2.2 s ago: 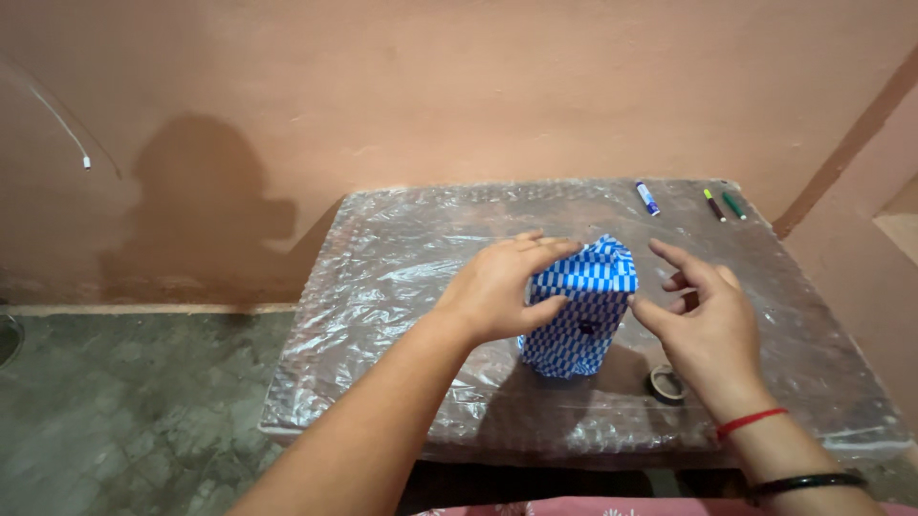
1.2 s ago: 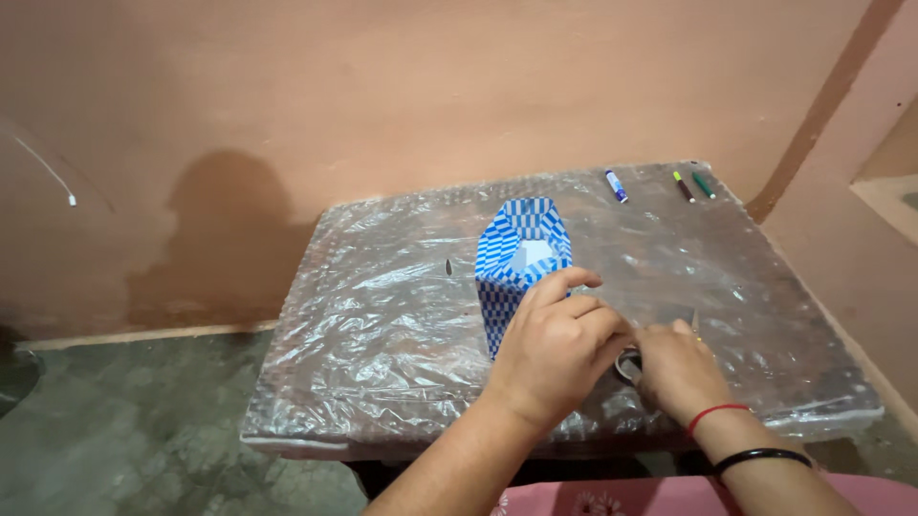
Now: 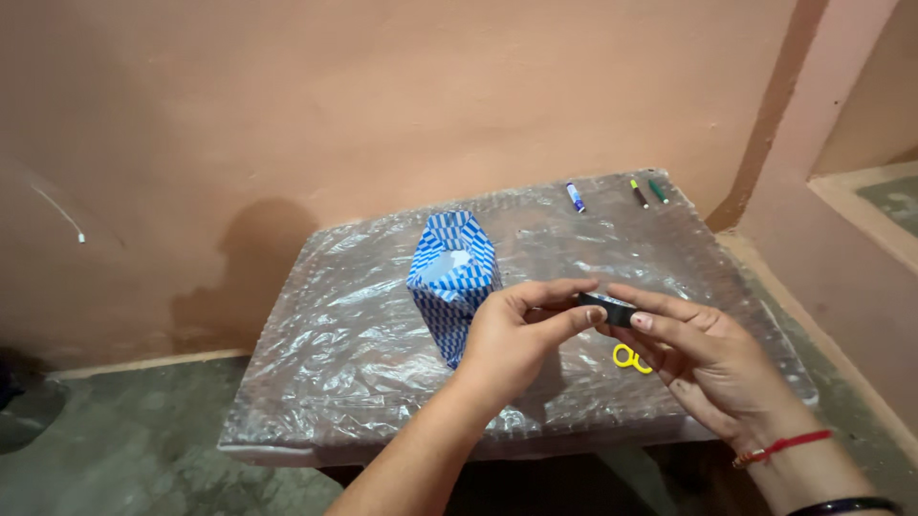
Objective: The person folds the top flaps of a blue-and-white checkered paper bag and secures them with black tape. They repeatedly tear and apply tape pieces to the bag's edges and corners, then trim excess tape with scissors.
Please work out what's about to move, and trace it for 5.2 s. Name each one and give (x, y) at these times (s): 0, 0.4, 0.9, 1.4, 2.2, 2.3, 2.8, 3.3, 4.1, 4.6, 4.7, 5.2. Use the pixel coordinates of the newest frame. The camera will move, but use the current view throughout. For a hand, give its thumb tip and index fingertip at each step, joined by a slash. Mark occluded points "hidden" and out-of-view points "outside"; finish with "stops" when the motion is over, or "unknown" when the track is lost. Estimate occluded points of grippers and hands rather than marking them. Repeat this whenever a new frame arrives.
black tape roll: (608, 308) (618, 313) (623, 319) (628, 305) (648, 302) (645, 307) (650, 302) (651, 318) (643, 329) (625, 314) (616, 311) (524, 303)
left hand: (591, 316)/(597, 287) (598, 324)/(602, 298) (592, 322)/(598, 308) (610, 319)/(609, 290) (627, 300)/(622, 293) (623, 308)/(618, 300) (621, 280)/(621, 273) (621, 317)/(628, 309) (618, 337)/(616, 323) (622, 332)/(610, 294) (616, 329)/(606, 290) (539, 311)/(550, 272)
right hand: (643, 318)/(613, 294) (644, 319)/(620, 300) (652, 320)/(627, 299) (647, 313)/(630, 298) (661, 305)/(649, 296) (659, 308)/(642, 300) (668, 304)/(642, 296) (669, 316)/(649, 308) (667, 317)/(645, 311) (658, 313)/(634, 306) (651, 316)/(622, 301) (595, 295)/(571, 272)

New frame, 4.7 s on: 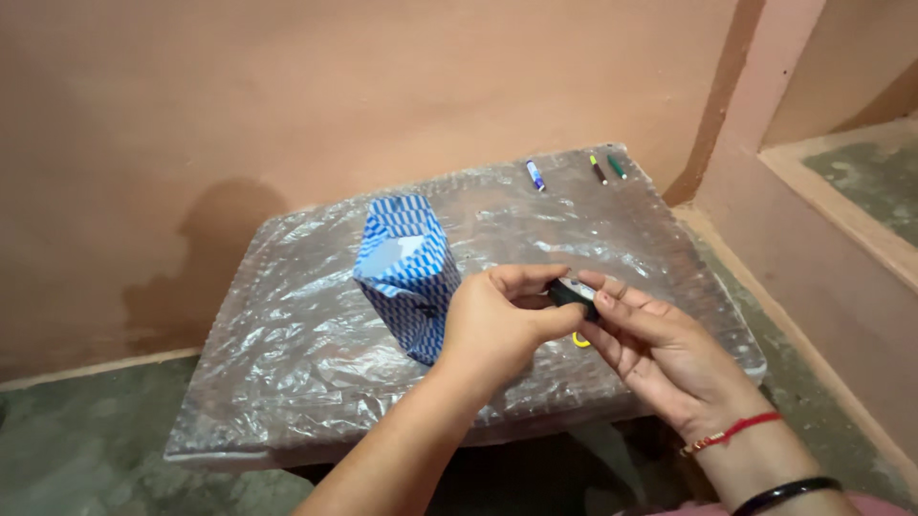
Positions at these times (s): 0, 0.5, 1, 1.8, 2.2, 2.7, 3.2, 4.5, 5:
black tape roll: (572, 295) (508, 283) (397, 299) (340, 314) (335, 344) (345, 321) (341, 332) (368, 343) (358, 334)
left hand: (576, 312)/(566, 273) (491, 299)/(504, 259) (350, 325)/(374, 282) (236, 334)/(256, 305) (220, 381)/(189, 385) (231, 317)/(262, 299) (217, 365)/(216, 344) (313, 406)/(316, 331) (308, 372)/(327, 306)
right hand: (611, 297)/(583, 284) (551, 280)/(528, 257) (453, 280)/(443, 246) (414, 289)/(403, 260) (426, 295)/(411, 289) (431, 293)/(416, 285) (430, 297)/(428, 279) (425, 336)/(419, 291) (402, 335)/(388, 282)

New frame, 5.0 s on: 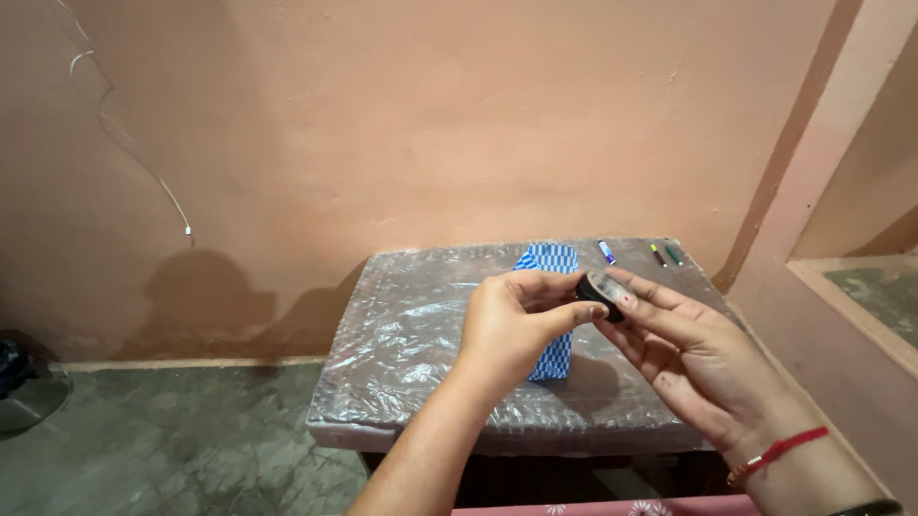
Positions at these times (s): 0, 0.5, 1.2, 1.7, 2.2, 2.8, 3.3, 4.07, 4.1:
black tape roll: (602, 295) (618, 294) (636, 290) (643, 279) (647, 286) (641, 285) (649, 294) (657, 318) (656, 319)
left hand: (592, 304)/(587, 279) (599, 275)/(596, 270) (608, 287)/(606, 279) (613, 292)/(607, 281) (612, 291)/(618, 277) (606, 281)/(617, 268) (626, 294)/(626, 271) (632, 316)/(629, 307) (631, 314)/(630, 307)
right hand: (633, 297)/(603, 276) (644, 284)/(619, 302) (640, 298)/(616, 281) (642, 295)/(625, 261) (685, 267)/(651, 263) (684, 262)/(654, 256) (686, 266)/(655, 269) (669, 278)/(656, 308) (669, 278)/(655, 308)

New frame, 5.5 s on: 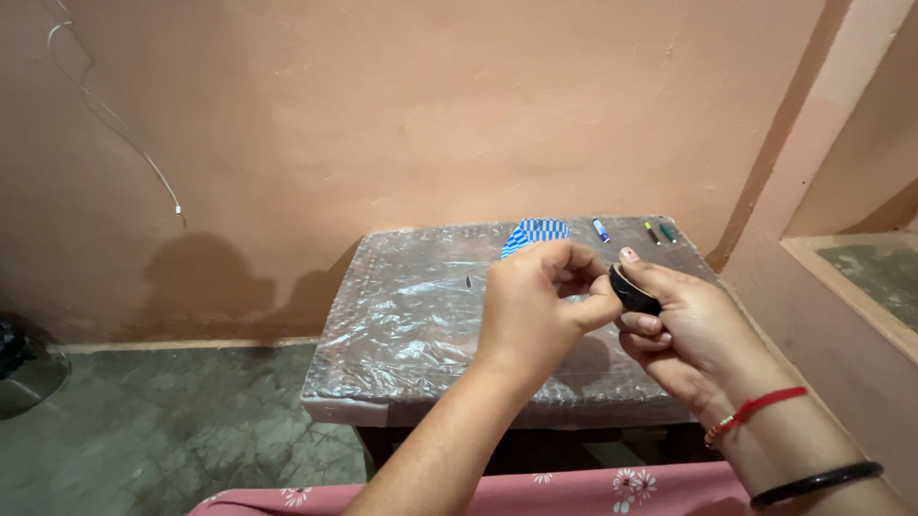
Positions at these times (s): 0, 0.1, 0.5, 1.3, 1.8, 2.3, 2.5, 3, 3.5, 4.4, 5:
black tape roll: (634, 290) (637, 292) (646, 294) (619, 299) (647, 294) (651, 300) (653, 296) (638, 292) (627, 274) (576, 293) (480, 301)
left hand: (608, 284)/(598, 274) (607, 283)/(598, 277) (614, 288)/(612, 278) (597, 243)/(591, 240) (587, 266)/(607, 270) (637, 297)/(630, 272) (628, 281)/(634, 268) (601, 266)/(602, 262) (579, 259)/(585, 264) (585, 311)/(590, 280) (479, 319)/(484, 287)
right hand: (633, 255)/(615, 284) (634, 253)/(627, 279) (643, 257)/(639, 284) (628, 270)/(615, 290) (658, 259)/(649, 284) (654, 266)/(641, 286) (656, 264)/(638, 280) (649, 253)/(629, 275) (665, 254)/(649, 251) (615, 285)/(592, 275) (511, 284)/(492, 286)

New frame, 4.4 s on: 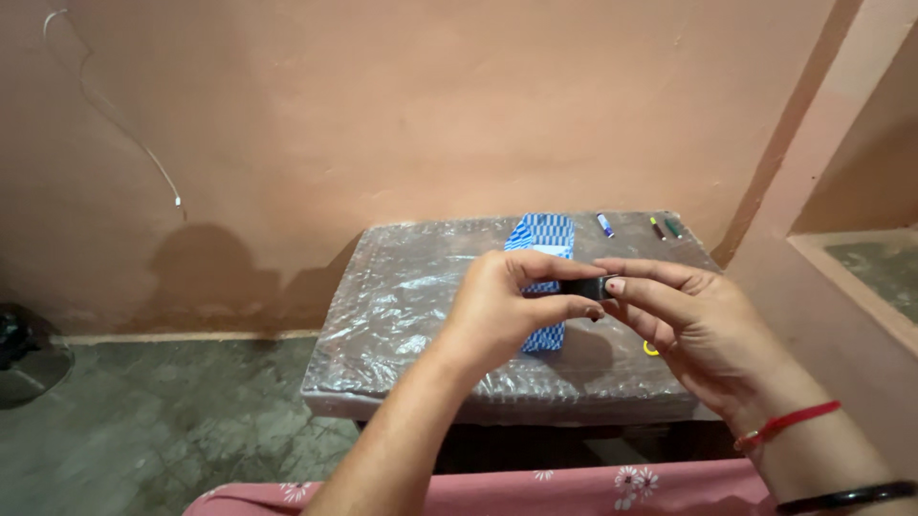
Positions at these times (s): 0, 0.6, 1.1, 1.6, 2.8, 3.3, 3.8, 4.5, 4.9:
black tape roll: (585, 288) (378, 310) (251, 309) (219, 312) (309, 295) (340, 289) (364, 286) (446, 290) (469, 272)
left hand: (594, 307)/(600, 275) (485, 314)/(491, 280) (386, 316)/(388, 286) (378, 312)/(377, 283) (434, 321)/(418, 269) (440, 274)/(436, 253) (446, 263)/(441, 256) (434, 226)/(440, 230) (479, 259)/(500, 268)
right hand: (626, 280)/(601, 269) (518, 278)/(499, 279) (424, 283)/(407, 283) (415, 280)/(399, 277) (449, 281)/(433, 267) (465, 303)/(449, 249) (478, 305)/(466, 259) (508, 315)/(500, 261) (532, 307)/(519, 250)

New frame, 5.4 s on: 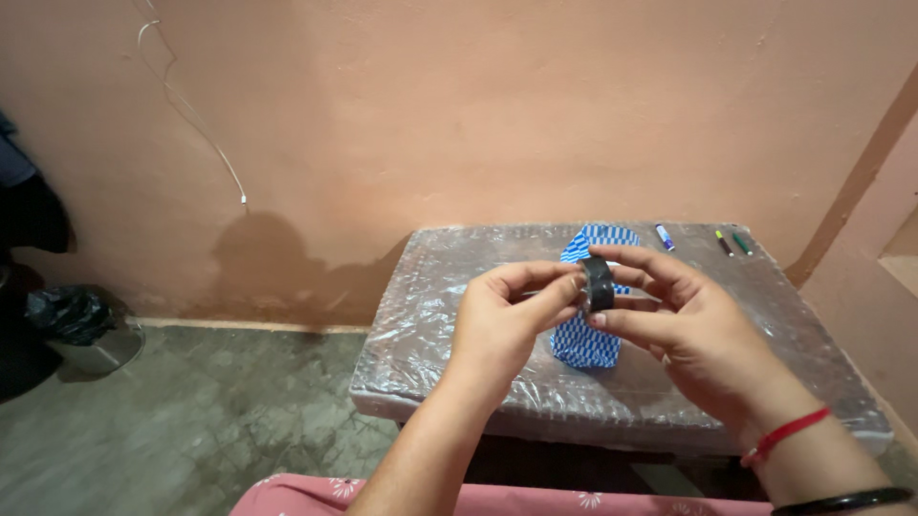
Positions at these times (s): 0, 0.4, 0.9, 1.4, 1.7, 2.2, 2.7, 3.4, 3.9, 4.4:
black tape roll: (597, 285) (619, 284) (637, 293) (644, 339) (646, 335) (646, 335) (646, 335) (646, 335) (646, 335) hidden
small piece of black tape: hidden (571, 281) (580, 289) (594, 313) (599, 312) (589, 297) (575, 295) (570, 292) (576, 296) (577, 290)
left hand: (570, 279)/(578, 272) (555, 274)/(566, 278) (558, 283)/(574, 285) (580, 312)/(584, 320) (584, 311)/(585, 320) (577, 297)/(575, 308) (563, 295)/(559, 300) (556, 292)/(560, 292) (563, 295)/(560, 294) (564, 288)/(576, 291)
right hand: (603, 318)/(592, 253) (612, 316)/(606, 260) (637, 335)/(639, 303) (648, 387)/(651, 359) (654, 346)/(666, 341) (608, 294)/(594, 291) (592, 291)/(577, 294) (595, 291)/(575, 293) (595, 291)/(580, 295) (605, 282)/(591, 289)

